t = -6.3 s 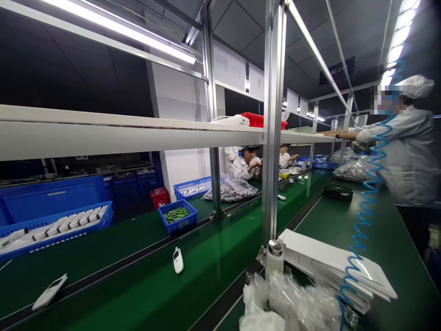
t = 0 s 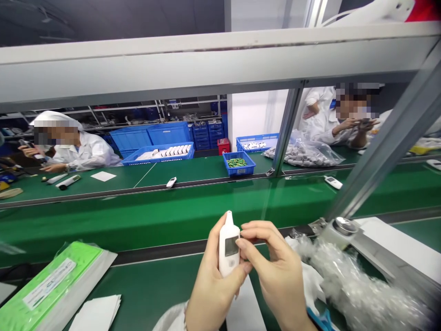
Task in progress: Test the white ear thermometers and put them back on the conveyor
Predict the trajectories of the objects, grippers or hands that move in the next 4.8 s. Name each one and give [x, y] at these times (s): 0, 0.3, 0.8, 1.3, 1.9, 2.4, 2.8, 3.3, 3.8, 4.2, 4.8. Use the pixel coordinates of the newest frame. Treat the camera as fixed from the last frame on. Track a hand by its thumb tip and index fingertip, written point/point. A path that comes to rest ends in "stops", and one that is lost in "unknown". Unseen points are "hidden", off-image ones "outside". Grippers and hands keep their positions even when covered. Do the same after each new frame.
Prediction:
white ear thermometer: [229, 246] [230, 247] [206, 235] [202, 235] [206, 245] [211, 242] [215, 240] [227, 265] stops
white wiping cloth: [310, 280] [310, 280] [310, 280] [310, 280] [290, 266] [246, 245] [296, 261] [302, 265] stops
left hand: [250, 256]/[223, 216] [252, 252]/[227, 219] [230, 235]/[208, 209] [228, 240]/[201, 209] [229, 251]/[200, 216] unknown
right hand: [241, 238]/[241, 241] [244, 237]/[242, 247] [253, 286]/[251, 299] [339, 269]/[334, 263] [287, 259]/[290, 264] [246, 231]/[244, 238] [292, 251]/[289, 242] [240, 249]/[233, 254] [236, 252]/[225, 251] [237, 252]/[225, 249] [234, 255]/[225, 248]

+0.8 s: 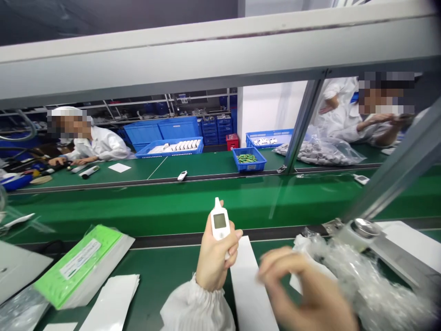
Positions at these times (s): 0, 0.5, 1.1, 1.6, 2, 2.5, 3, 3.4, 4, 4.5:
white ear thermometer: [220, 226] [217, 226] [221, 235] [226, 233] [229, 232] [240, 256] [238, 256] [237, 255] [239, 257] [235, 255]
white wiping cloth: [307, 257] [307, 257] [301, 263] [263, 238] [309, 258] [321, 262] stops
left hand: [245, 228]/[221, 202] [242, 232]/[215, 201] [244, 243]/[214, 208] unknown
right hand: [270, 277]/[269, 289] [358, 269]/[351, 264] [299, 256]/[302, 261] [260, 225]/[258, 231] [305, 248]/[302, 240] [253, 242]/[246, 246] [249, 244]/[239, 242] [251, 244]/[238, 241] [247, 247]/[238, 240] [257, 235]/[251, 233]

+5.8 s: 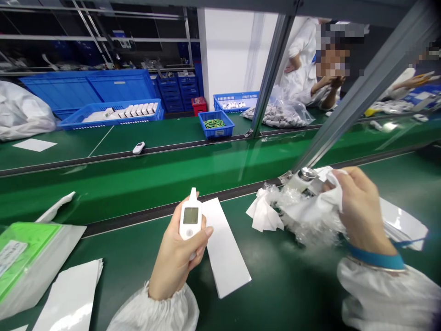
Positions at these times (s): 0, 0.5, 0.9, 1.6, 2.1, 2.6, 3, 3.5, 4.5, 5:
white ear thermometer: [191, 217] [198, 218] [208, 222] [200, 225] [189, 221] [119, 186] [126, 183] [124, 248] [200, 241] [227, 223]
white ear thermometer: [56, 208] [56, 208] [56, 208] [56, 208] [56, 208] [56, 208] [134, 190] [154, 250] [145, 253] [145, 253]
white wiping cloth: [325, 198] [297, 196] [261, 195] [230, 218] [262, 208] [269, 211] stops
left hand: [218, 224]/[195, 192] [216, 230]/[198, 197] [227, 238]/[209, 202] [220, 241]/[205, 203] [203, 242]/[190, 204] [128, 189]/[122, 189] [136, 195]/[129, 193] [147, 248]/[141, 249] [219, 243]/[215, 237] [258, 241]/[236, 198]

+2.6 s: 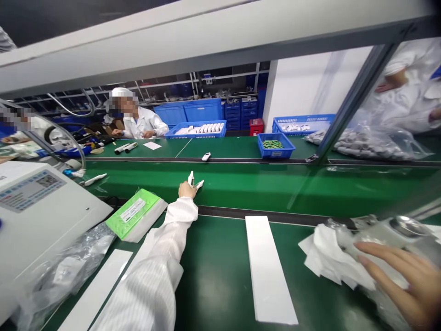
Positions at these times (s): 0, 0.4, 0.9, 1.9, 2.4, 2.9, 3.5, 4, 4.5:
white ear thermometer: [191, 179] [196, 178] [188, 226] [243, 248] [277, 240] [278, 246] stops
white ear thermometer: [199, 185] [203, 182] [209, 232] stops
left hand: [198, 183]/[194, 182] [202, 190]/[198, 186] [206, 232]/[202, 231] [269, 255]/[263, 249] [324, 266]/[299, 216] [324, 267]/[301, 218] [333, 277]/[305, 218] [332, 274]/[304, 219] [326, 257]/[301, 217]

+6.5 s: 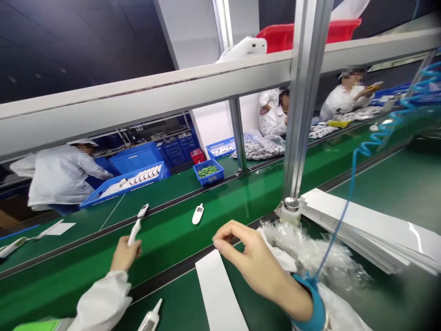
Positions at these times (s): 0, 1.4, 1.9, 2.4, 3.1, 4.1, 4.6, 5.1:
white ear thermometer: [134, 232] [208, 249] [207, 253] [183, 249] [165, 283] [233, 244] [196, 304] [197, 305]
left hand: [155, 232]/[154, 232] [227, 252]/[204, 225] [225, 254]/[205, 224] [211, 248]/[189, 218] [188, 283]/[175, 255] [254, 246]/[245, 228] [212, 295]/[201, 280] [215, 300]/[203, 285]
right hand: [218, 240]/[217, 243] [216, 268]/[214, 279] [216, 248]/[216, 251] [255, 254]/[260, 257] [276, 241]/[281, 245] [311, 243]/[316, 244] [250, 312]/[250, 313] [231, 309]/[227, 310]

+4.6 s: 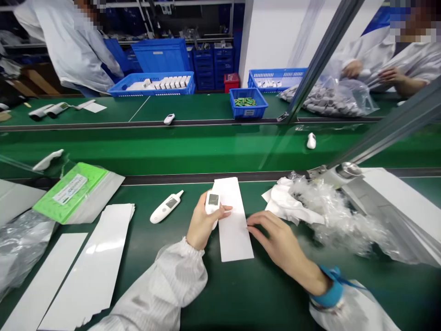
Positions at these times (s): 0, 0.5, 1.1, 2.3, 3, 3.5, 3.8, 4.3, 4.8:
white ear thermometer: [213, 203] [212, 204] [213, 204] [236, 195] [237, 195] [236, 196] [237, 196] [245, 201] [240, 201]
left hand: [227, 203]/[217, 191] [226, 207]/[215, 194] [227, 207]/[215, 194] [262, 207]/[245, 177] [260, 206]/[245, 179] [259, 208]/[246, 179] [259, 205]/[247, 175] [252, 197]/[247, 175] [239, 182]/[252, 186]
right hand: [257, 225]/[257, 226] [233, 217]/[230, 216] [233, 219]/[232, 222] [242, 188]/[244, 194] [243, 187]/[245, 194] [242, 187]/[245, 194] [241, 188]/[246, 193] [238, 191]/[243, 162] [250, 171]/[237, 166]

